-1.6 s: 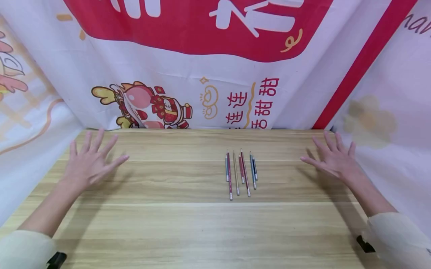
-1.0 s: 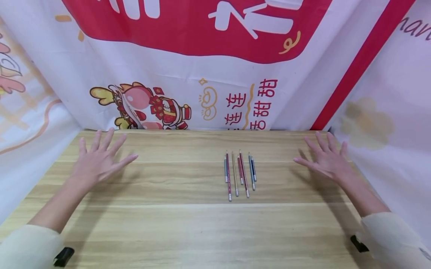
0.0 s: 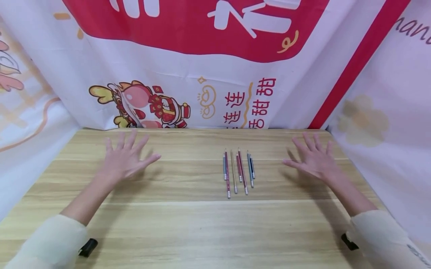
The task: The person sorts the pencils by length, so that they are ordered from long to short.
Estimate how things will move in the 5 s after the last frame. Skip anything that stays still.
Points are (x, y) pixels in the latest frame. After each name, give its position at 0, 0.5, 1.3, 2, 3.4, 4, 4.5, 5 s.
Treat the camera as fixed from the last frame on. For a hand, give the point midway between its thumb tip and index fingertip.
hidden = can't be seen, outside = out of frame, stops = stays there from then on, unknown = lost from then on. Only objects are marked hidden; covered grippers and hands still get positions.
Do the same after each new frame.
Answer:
left hand: (150, 145) (168, 150) (191, 159) (206, 167) (224, 181) (226, 184) (226, 187) (229, 188)

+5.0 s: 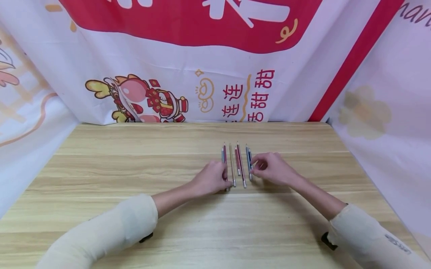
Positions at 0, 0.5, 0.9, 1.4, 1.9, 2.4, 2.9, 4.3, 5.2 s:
long red pencil with eraser: (226, 165) (226, 165) (227, 165) (227, 165) (227, 164) (221, 158) (215, 154) (188, 143) (177, 143)
left hand: (226, 183) (225, 184) (224, 183) (225, 184) (223, 182) (218, 176) (211, 172) (186, 161) (176, 158)
right hand: (247, 169) (248, 169) (247, 170) (245, 170) (243, 169) (240, 170) stops

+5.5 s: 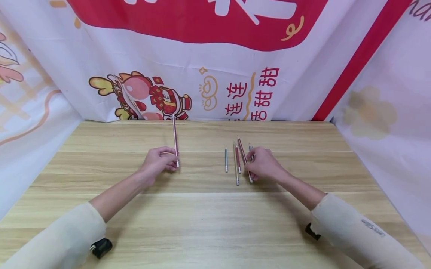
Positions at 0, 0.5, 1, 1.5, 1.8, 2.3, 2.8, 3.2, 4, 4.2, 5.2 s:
long red pencil with eraser: (176, 141) (170, 141) (166, 141) (163, 143) (162, 145) (158, 149) (153, 151) (149, 154) (143, 160) stops
long red pencil with eraser: (245, 160) (243, 154) (243, 152) (239, 151) (238, 152) (233, 154) (228, 154) (222, 155) (216, 154) stops
left hand: (175, 156) (169, 156) (165, 156) (162, 157) (161, 158) (156, 160) (151, 161) (147, 162) (140, 168) (140, 169) (143, 164)
right hand: (242, 165) (241, 160) (239, 158) (237, 158) (235, 158) (230, 159) (226, 160) (220, 159) (213, 158) stops

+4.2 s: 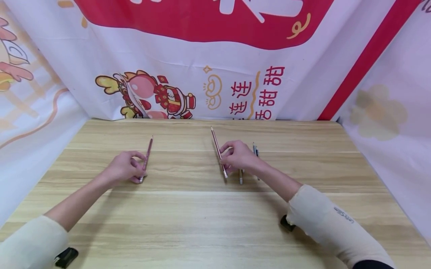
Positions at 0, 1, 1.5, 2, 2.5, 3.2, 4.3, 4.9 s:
long red pencil with eraser: (219, 152) (216, 153) (214, 152) (212, 151) (209, 152) (202, 154) (193, 155) (188, 156)
left hand: (145, 168) (147, 163) (148, 158) stops
right hand: (216, 158) (214, 158) (212, 158) (209, 157) (206, 158) (200, 159) (190, 160) (185, 159)

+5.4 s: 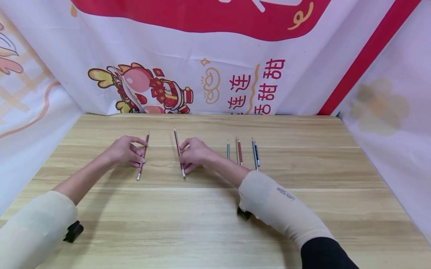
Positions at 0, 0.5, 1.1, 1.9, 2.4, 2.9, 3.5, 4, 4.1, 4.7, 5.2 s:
long red pencil with eraser: (179, 152) (174, 151) (167, 151) (163, 152) (163, 151) (161, 152) (159, 152) stops
right hand: (176, 157) (170, 157) (163, 156) (159, 155) (156, 153) (154, 154) stops

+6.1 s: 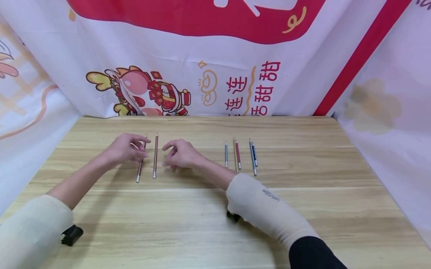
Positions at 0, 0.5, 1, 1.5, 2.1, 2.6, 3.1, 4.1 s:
left hand: (147, 149) (162, 150) (172, 149) (182, 150) (194, 150) (205, 150) (216, 151) (230, 146)
right hand: (160, 157) (174, 156) (188, 154) (199, 151) (212, 149) (222, 149) (231, 147) (243, 145)

